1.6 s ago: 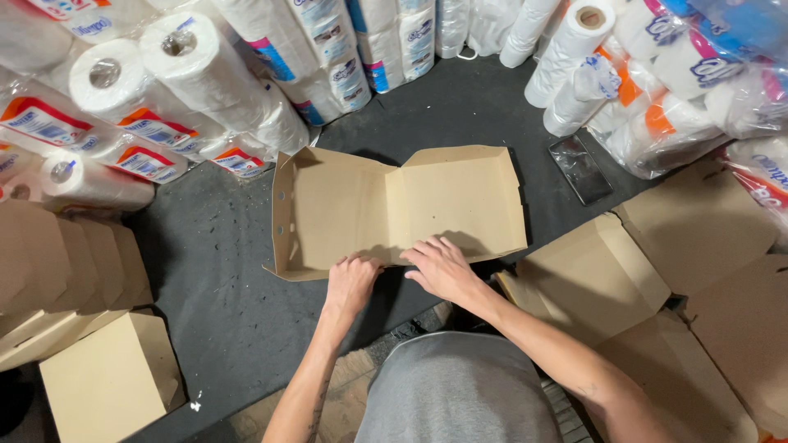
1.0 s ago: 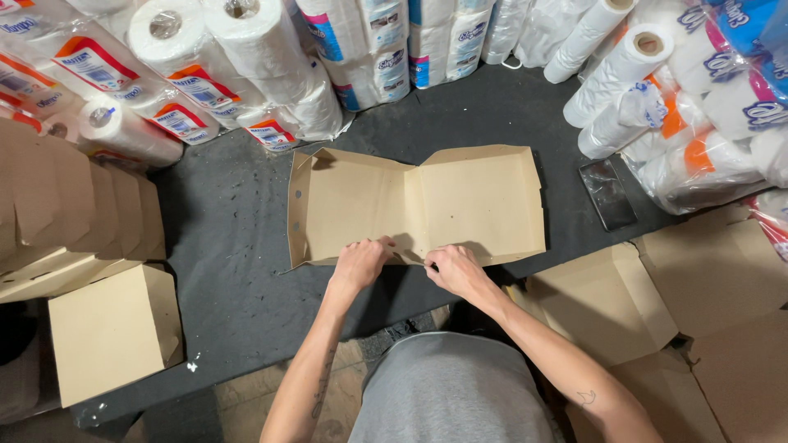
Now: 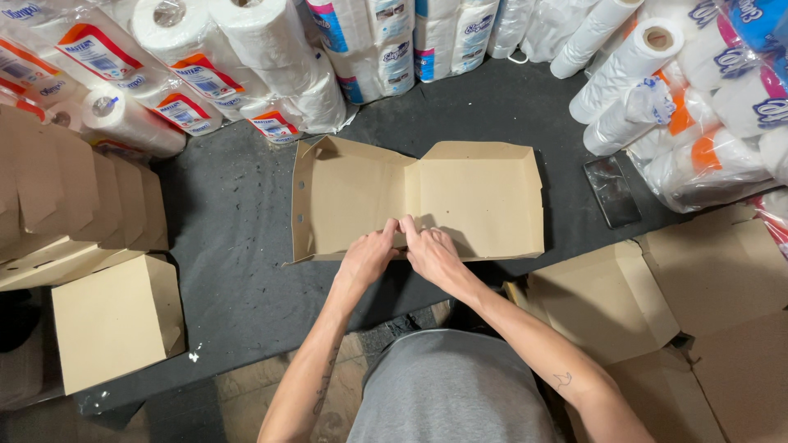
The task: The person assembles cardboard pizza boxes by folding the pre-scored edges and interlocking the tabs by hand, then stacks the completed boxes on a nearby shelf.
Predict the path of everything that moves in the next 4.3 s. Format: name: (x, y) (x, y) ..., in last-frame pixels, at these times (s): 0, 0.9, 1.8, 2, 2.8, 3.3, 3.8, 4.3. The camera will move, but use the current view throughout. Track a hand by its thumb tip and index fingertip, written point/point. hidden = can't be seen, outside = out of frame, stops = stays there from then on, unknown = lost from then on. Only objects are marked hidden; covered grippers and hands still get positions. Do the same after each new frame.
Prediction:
brown cardboard pizza box: (414, 201) (410, 183) (409, 164) (409, 165) (413, 161) (411, 160) (412, 162) (430, 214)
left hand: (395, 255)/(395, 234) (394, 314)/(406, 300) (381, 279)/(377, 254) (344, 272)/(345, 266) (358, 269)/(358, 260) (362, 275)/(362, 271) (373, 281)/(373, 278) (365, 278)/(362, 266)
right hand: (412, 252)/(405, 233) (464, 210)/(476, 176) (435, 273)/(432, 268) (435, 273)/(431, 265) (441, 271)/(434, 250) (443, 270)/(440, 244) (447, 174)/(452, 144) (475, 211)/(470, 195)

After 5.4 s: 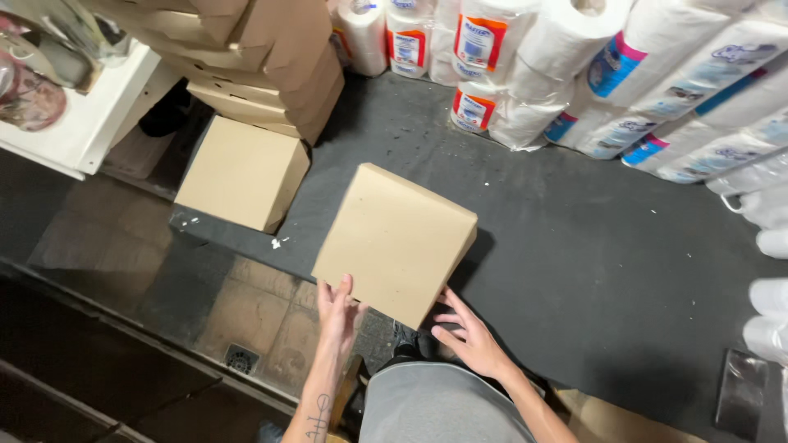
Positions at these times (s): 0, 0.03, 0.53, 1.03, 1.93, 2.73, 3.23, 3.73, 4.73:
brown cardboard pizza box: (396, 244) (378, 240) (231, 175) (235, 163) (247, 167) stops
left hand: (351, 277)/(326, 268) (333, 275)/(312, 265) (186, 206)/(172, 219) (186, 189)/(171, 207) outside unknown
right hand: (437, 328)/(448, 283) (433, 330)/(442, 286) (434, 330)/(431, 313) (430, 326)/(429, 311) (442, 321)/(441, 307) (495, 375)/(499, 377) outside outside outside

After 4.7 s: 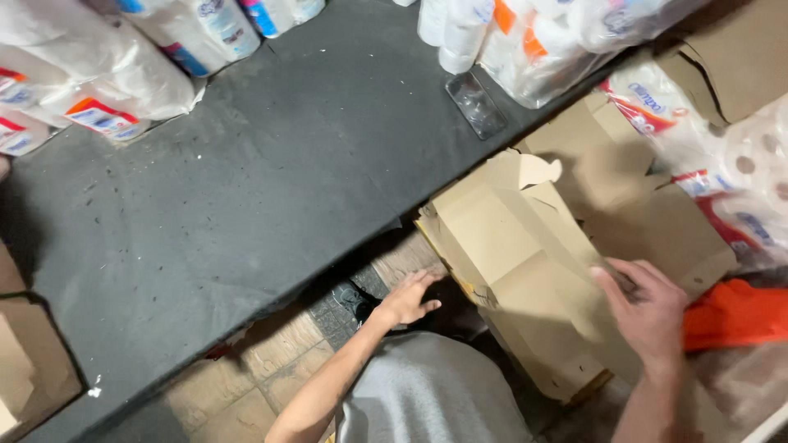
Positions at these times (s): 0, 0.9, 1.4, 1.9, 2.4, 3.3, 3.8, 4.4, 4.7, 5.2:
brown cardboard pizza box: (585, 258) (283, 180) (289, 175) (293, 168) (303, 151) (304, 140) (302, 140) (316, 158) (303, 140) (308, 136)
left hand: (438, 305)/(439, 280) (282, 314)/(289, 297) (278, 234)/(273, 231) (294, 211)/(285, 209) (267, 263)/(246, 244) (240, 243)/(230, 244) (244, 240)/(228, 234) (232, 230)/(247, 215) (298, 213)/(297, 203) (330, 191)/(327, 187)
right hand: (594, 274)/(602, 264) (262, 251)/(210, 255) (320, 210)/(321, 205) (305, 200)/(299, 193) (334, 177)/(335, 188) (274, 217)/(279, 222) (273, 217)/(274, 221) (369, 191)/(373, 193) (372, 174)/(352, 170) (398, 230)/(395, 210)

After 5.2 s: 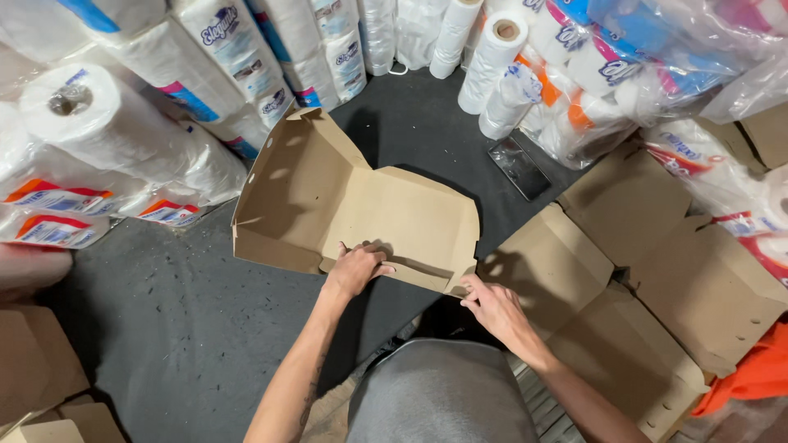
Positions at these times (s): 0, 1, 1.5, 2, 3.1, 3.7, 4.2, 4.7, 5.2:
brown cardboard pizza box: (355, 207) (367, 215) (359, 222) (345, 226) (315, 220) (302, 205) (295, 203) (294, 202) (297, 216)
left hand: (393, 270)/(387, 264) (355, 285)/(355, 267) (341, 276)/(335, 279) (340, 278)/(344, 276) (356, 349)/(350, 327) (260, 331)/(264, 317) (286, 327)/(291, 320) (308, 312)/(304, 305) (319, 333)/(323, 330)
right hand: (462, 305)/(458, 285) (480, 277)/(470, 261) (373, 277)/(374, 278) (368, 274)/(363, 270) (383, 225)/(391, 192) (385, 294)/(384, 295) (398, 270)/(394, 268) (383, 275)/(374, 261) (373, 240)/(368, 218)

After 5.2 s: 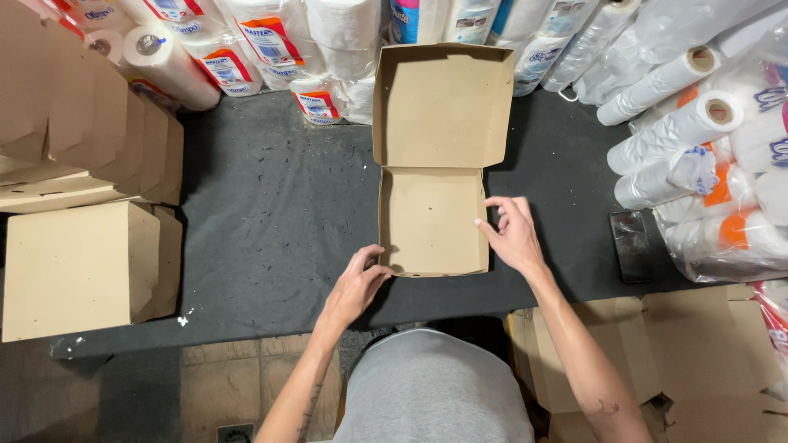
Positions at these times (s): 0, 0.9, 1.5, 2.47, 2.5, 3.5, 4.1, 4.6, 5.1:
brown cardboard pizza box: (436, 166) (431, 225) (370, 236) (60, 268) stops
brown cardboard pizza box: (591, 394) (591, 394) (591, 394) (591, 394) (591, 394) outside outside outside (518, 205)
left hand: (388, 275)/(391, 274) (364, 270)/(367, 270) (312, 294)/(296, 277) outside outside (511, 442)/(537, 411) (478, 425)/(484, 405) (467, 392)/(476, 380) (456, 373)/(463, 358)
right hand: (479, 226)/(485, 204) (499, 237)/(494, 232) (406, 295)/(419, 258) (388, 359)/(386, 354) (399, 362)/(397, 359) (580, 429)/(584, 418) outside outside (467, 314)/(456, 303)

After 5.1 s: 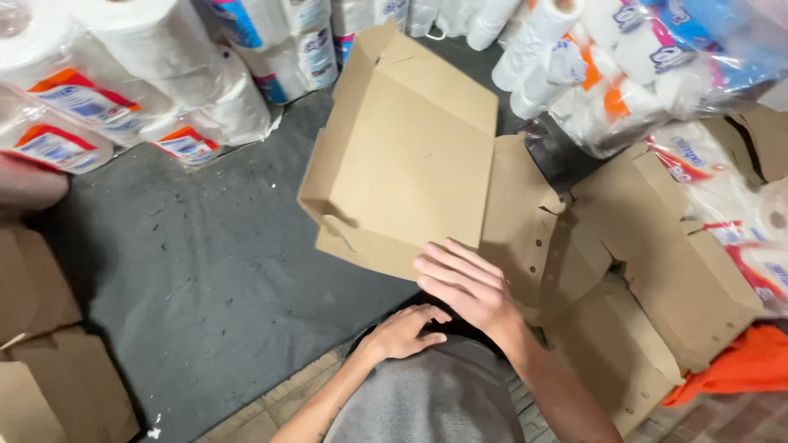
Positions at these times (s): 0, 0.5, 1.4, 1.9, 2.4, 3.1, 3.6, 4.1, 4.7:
brown cardboard pizza box: (431, 166) (331, 232) (351, 205) (355, 200) (366, 189) (368, 183) (377, 191) (372, 168) (407, 159)
left hand: (447, 337)/(447, 320) (415, 319)/(404, 295) (371, 263)/(367, 268) (381, 248)/(373, 241) (345, 306)/(332, 291) (330, 283)/(328, 280) (307, 278)/(317, 265) (406, 239)/(398, 232) (417, 223)/(409, 224)
right hand: (430, 288)/(416, 282) (334, 317)/(319, 307) (416, 235)/(412, 235) (402, 240)/(393, 234) (416, 226)/(414, 236) (361, 258)/(361, 262) (417, 253)/(420, 259) (470, 248)/(448, 221) (483, 246)/(482, 237)

